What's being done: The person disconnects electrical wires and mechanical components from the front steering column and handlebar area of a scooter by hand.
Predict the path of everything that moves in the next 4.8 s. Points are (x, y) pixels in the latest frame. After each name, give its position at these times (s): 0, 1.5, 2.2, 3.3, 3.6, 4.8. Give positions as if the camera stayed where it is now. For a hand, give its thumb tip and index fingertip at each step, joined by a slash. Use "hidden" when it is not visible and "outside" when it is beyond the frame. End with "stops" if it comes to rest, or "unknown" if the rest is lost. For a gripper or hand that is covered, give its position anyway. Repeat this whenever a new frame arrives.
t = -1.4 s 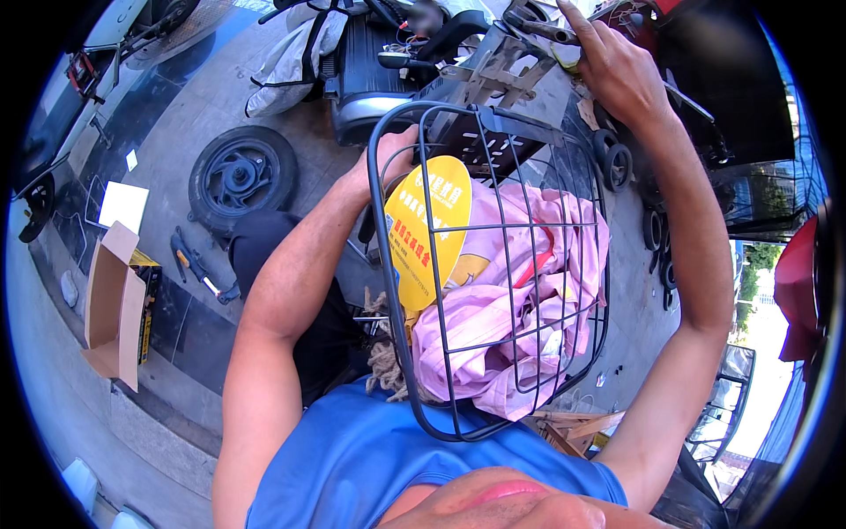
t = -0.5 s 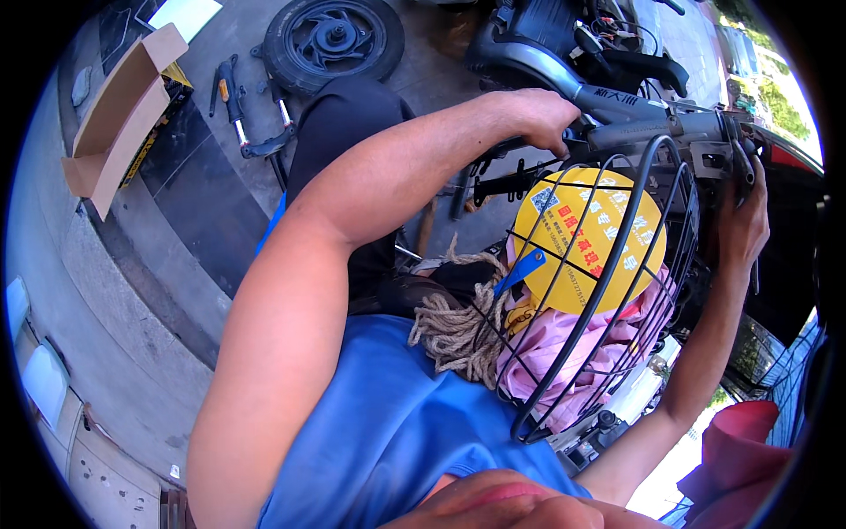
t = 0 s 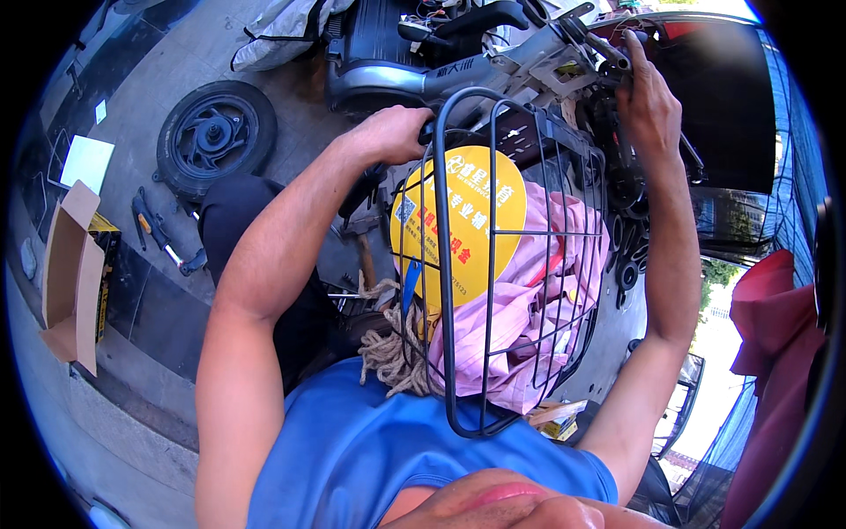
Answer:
large steel adjustable wrench: (631, 71) (621, 71) (677, 81) (653, 103) (688, 144) (619, 82)
black wire basket with pink cloth and yellow fan: (502, 262) (492, 256) (491, 258) (496, 259) (480, 251) (486, 253)
left hand: (429, 150)/(427, 126) (429, 147)/(425, 118) (424, 149)/(420, 122) (423, 147)/(418, 119) (412, 146)/(406, 114) (417, 148)/(415, 116)
right hand: (630, 81)/(627, 35) (619, 79)/(623, 52) (587, 49)/(592, 50) (581, 53)/(569, 24) (648, 79)/(640, 50) (606, 86)/(610, 54)

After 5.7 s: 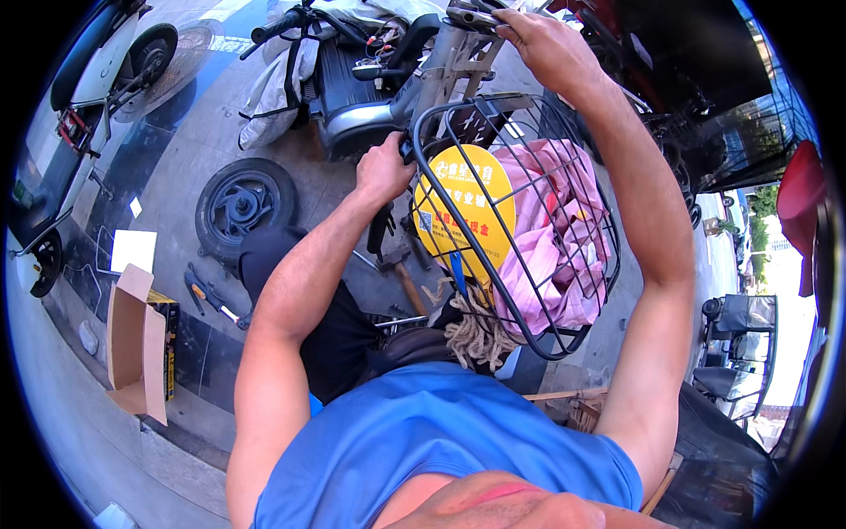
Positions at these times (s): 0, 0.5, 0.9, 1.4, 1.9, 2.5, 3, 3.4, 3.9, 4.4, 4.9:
large steel adjustable wrench: (522, 29) (532, 28) (527, 29) (529, 39) (528, 35) (560, 35) (529, 28) (526, 32) (556, 42) (532, 34) (537, 40)
black wire basket with pink cloth and yellow fan: (516, 227) (519, 230) (516, 233) (514, 233) (524, 227) (552, 163) (548, 166) (549, 178) (550, 157) (547, 178) (549, 169)
black scooter front fork with steering stem: (383, 218) (384, 216) (382, 216) (382, 214) (390, 209) (411, 222) (413, 216) (415, 215) (417, 218) (412, 216) (411, 223)
left hand: (414, 162)/(400, 138) (415, 166)/(402, 139) (414, 167)/(400, 141) (418, 164)/(402, 132) (430, 176)/(411, 145) (457, 168)/(409, 135) stops
right hand: (502, 32)/(504, 22) (510, 29)/(499, 4) (513, 33)/(498, 8) (515, 42)/(509, 22) (526, 39)/(518, 26) (564, 43)/(556, 26) (529, 33)/(513, 17) (524, 35)/(512, 22) (559, 48)/(552, 31) (533, 41)/(521, 26) (529, 45)/(538, 41)

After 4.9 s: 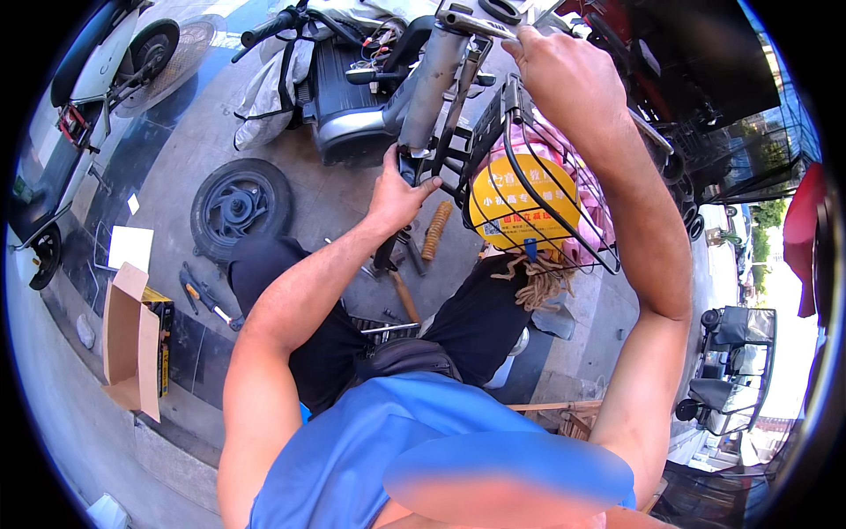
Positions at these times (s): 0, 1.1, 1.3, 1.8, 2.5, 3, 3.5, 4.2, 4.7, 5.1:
large steel adjustable wrench: (529, 48) (514, 31) (512, 29) (530, 42) (536, 42) (589, 113) (577, 51) (531, 47) (533, 48) (541, 47)
black wire basket with pink cloth and yellow fan: (542, 183) (520, 235) (515, 237) (531, 220) (533, 216) (540, 203) (545, 195) (537, 193) (540, 193) (544, 170)
black scooter front fork with steering stem: (397, 235) (392, 210) (388, 210) (384, 227) (380, 231) (366, 251) (363, 255) (398, 236) (398, 235) (398, 219)
left hand: (439, 184)/(397, 148) (423, 189)/(401, 147) (422, 189)/(399, 147) (435, 186)/(407, 145) (436, 184)/(406, 144) (445, 179)/(404, 141) (447, 181)/(408, 138) (434, 184)/(401, 146) (440, 174)/(407, 146) (415, 162)/(388, 123)
right hand: (519, 54)/(531, 49) (514, 35)/(499, 21) (515, 36)/(504, 20) (530, 46)/(535, 51) (528, 45)/(538, 49) (525, 35)/(544, 49) (569, 54)/(587, 54) (524, 32)/(537, 62) (527, 55)/(533, 42) (532, 52)/(542, 45)

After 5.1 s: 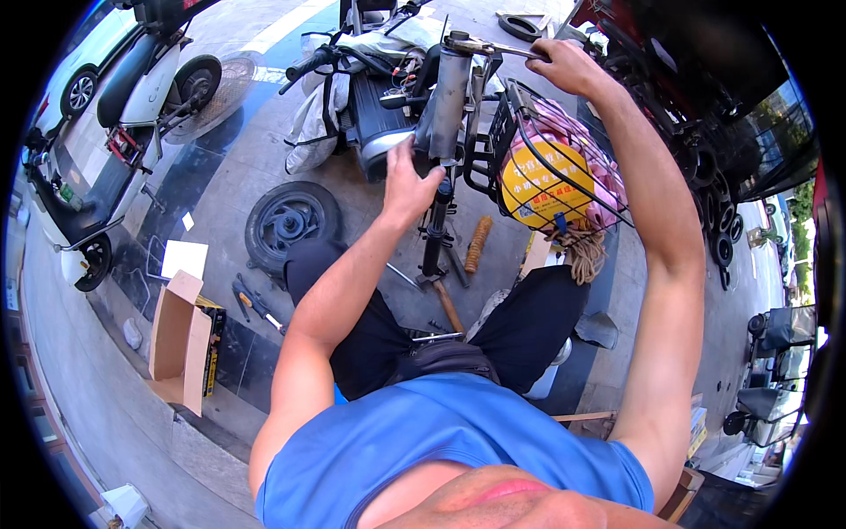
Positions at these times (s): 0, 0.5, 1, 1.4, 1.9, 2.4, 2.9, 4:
large steel adjustable wrench: (531, 54) (542, 60) (533, 48) (550, 48) (553, 56) (566, 61) (560, 65) (509, 376)
black wire basket with pink cloth and yellow fan: (555, 165) (547, 181) (541, 174) (553, 178) (550, 180) (559, 175) (555, 181) (558, 175)
left hand: (440, 171)/(413, 140) (515, 132)/(473, 106) (486, 97)/(474, 115) (487, 98)/(482, 114) (489, 97)/(479, 118) (496, 97)/(486, 119) (482, 87)/(482, 111) (448, 70)/(463, 99)
right hand: (523, 60)/(534, 52) (562, 71)/(567, 66) (555, 56)/(556, 46) (577, 62)/(569, 50) (572, 67)/(587, 59) (579, 73)/(596, 58) (564, 66)/(591, 74) (503, 383)/(508, 388)

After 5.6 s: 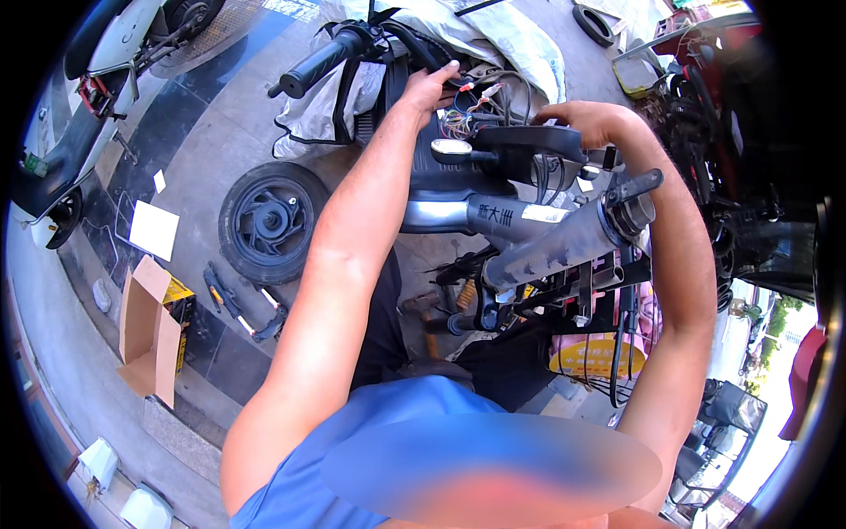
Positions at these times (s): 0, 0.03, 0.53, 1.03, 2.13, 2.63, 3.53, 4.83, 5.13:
black wire basket with pink cloth and yellow fan: (608, 331) (608, 331) (608, 331) (608, 331) (608, 331) (562, 402) stops
black scooter handlebar with wiring: (430, 63) (431, 62) (437, 57) (434, 54) (504, 40) (471, 20) outside stops
left hand: (456, 65)/(457, 77) (456, 63)/(457, 76) (454, 48)/(455, 57) (451, 40)/(450, 55) (537, 63)/(527, 68) (508, 16)/(496, 29) outside outside outside
right hand: (555, 146)/(540, 119) (554, 143)/(543, 115) (589, 153)/(572, 134) (567, 165)/(561, 161) (570, 167)/(567, 164) (609, 244)/(600, 248) (628, 176)/(616, 154) (633, 176)/(628, 140) (629, 167)/(623, 144)

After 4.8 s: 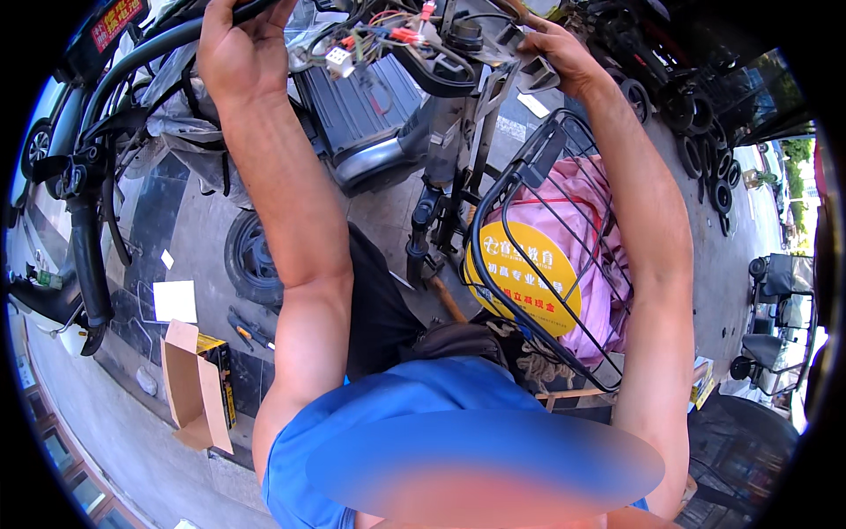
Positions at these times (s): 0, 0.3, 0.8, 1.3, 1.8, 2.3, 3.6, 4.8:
black scooter handlebar with wiring: (241, 13) (242, 13) outside outside outside outside outside (233, 23)
right hand: (513, 46)/(497, 26) (506, 42)/(493, 30) (526, 28)/(520, 11) (523, 36)/(519, 5) (502, 62)/(493, 43) (497, 60)/(489, 14) outside outside

